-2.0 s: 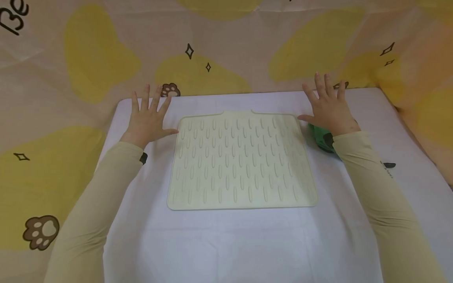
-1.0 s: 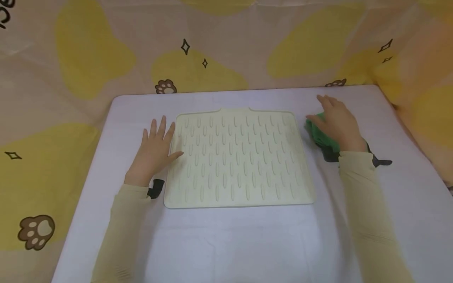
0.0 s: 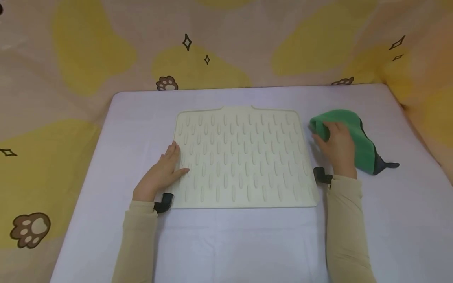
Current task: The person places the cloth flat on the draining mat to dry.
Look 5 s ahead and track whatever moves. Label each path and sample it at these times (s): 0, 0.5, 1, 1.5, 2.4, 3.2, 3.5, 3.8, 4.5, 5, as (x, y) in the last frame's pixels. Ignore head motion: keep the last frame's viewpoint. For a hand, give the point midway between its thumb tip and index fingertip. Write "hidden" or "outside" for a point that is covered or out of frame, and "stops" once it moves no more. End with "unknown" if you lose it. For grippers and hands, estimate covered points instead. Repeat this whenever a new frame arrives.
green cloth with black trim: (348, 139) (347, 138) (345, 138) (338, 136) (324, 136) (313, 138) (307, 138) (301, 140) (294, 140) (288, 141)
right hand: (319, 130) (321, 133) (325, 131) (327, 129) (330, 122) (321, 123) (316, 123) (311, 124) (306, 125) (303, 127)

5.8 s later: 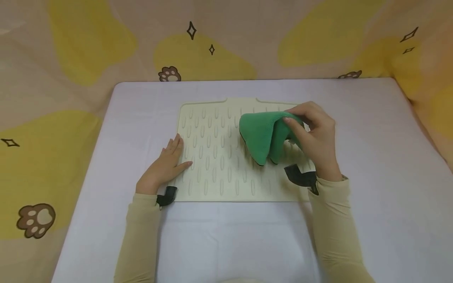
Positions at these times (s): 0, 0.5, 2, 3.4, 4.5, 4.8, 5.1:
green cloth with black trim: (269, 134) (248, 137) (247, 137) (251, 139) (253, 139) stops
right hand: (284, 118) (260, 118) (262, 139) (275, 122) (279, 128) (283, 125) (283, 124)

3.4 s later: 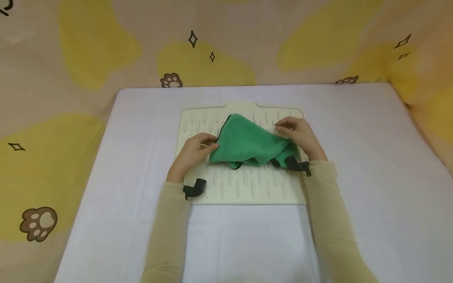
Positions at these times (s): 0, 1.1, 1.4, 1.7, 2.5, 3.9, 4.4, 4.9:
green cloth with black trim: (251, 142) (253, 143) (256, 142) (254, 141) (241, 144) (239, 146) (246, 145) (243, 147)
left hand: (215, 143) (214, 151) (213, 155) (208, 147) (190, 141) (187, 156) (190, 144) (189, 141)
right hand: (274, 126) (278, 131) (282, 129) (282, 128) (275, 134) (277, 144) (292, 143) (281, 139)

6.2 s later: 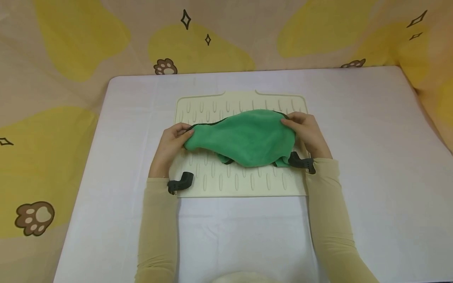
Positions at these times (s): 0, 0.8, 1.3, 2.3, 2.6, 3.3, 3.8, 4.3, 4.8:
green cloth with black trim: (246, 138) (258, 136) (253, 136) (247, 135) (245, 130) (248, 125) stops
left hand: (191, 130) (199, 141) (194, 134) (189, 128) (189, 114) (199, 114) (194, 121) (199, 136) (204, 145)
right hand: (280, 120) (298, 120) (291, 120) (286, 117) (287, 114) (291, 115) (296, 133) (298, 139) (293, 150)

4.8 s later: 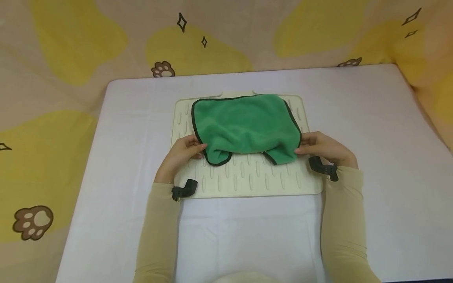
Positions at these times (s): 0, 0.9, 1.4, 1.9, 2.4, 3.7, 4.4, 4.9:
green cloth with black trim: (246, 127) (246, 126) (245, 128) (244, 128) (244, 131) (243, 134) (243, 136) (243, 140)
left hand: (202, 146) (187, 137) (193, 155) (185, 150) (191, 160) (184, 158) (184, 162) (185, 168)
right hand: (290, 149) (302, 140) (293, 149) (294, 153) (289, 155) (294, 163) (298, 167) (297, 173)

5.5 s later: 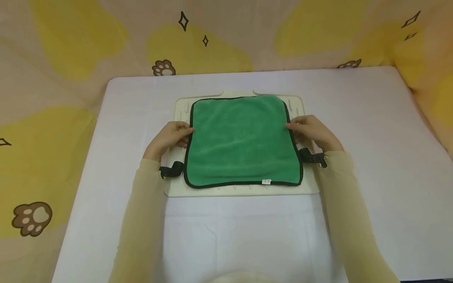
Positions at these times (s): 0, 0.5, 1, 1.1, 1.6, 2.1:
left hand: (191, 132) (191, 116) (190, 117) (189, 122) (187, 167) (185, 171)
right hand: (284, 128) (280, 102) (283, 112) (285, 122) (294, 161) (299, 172)

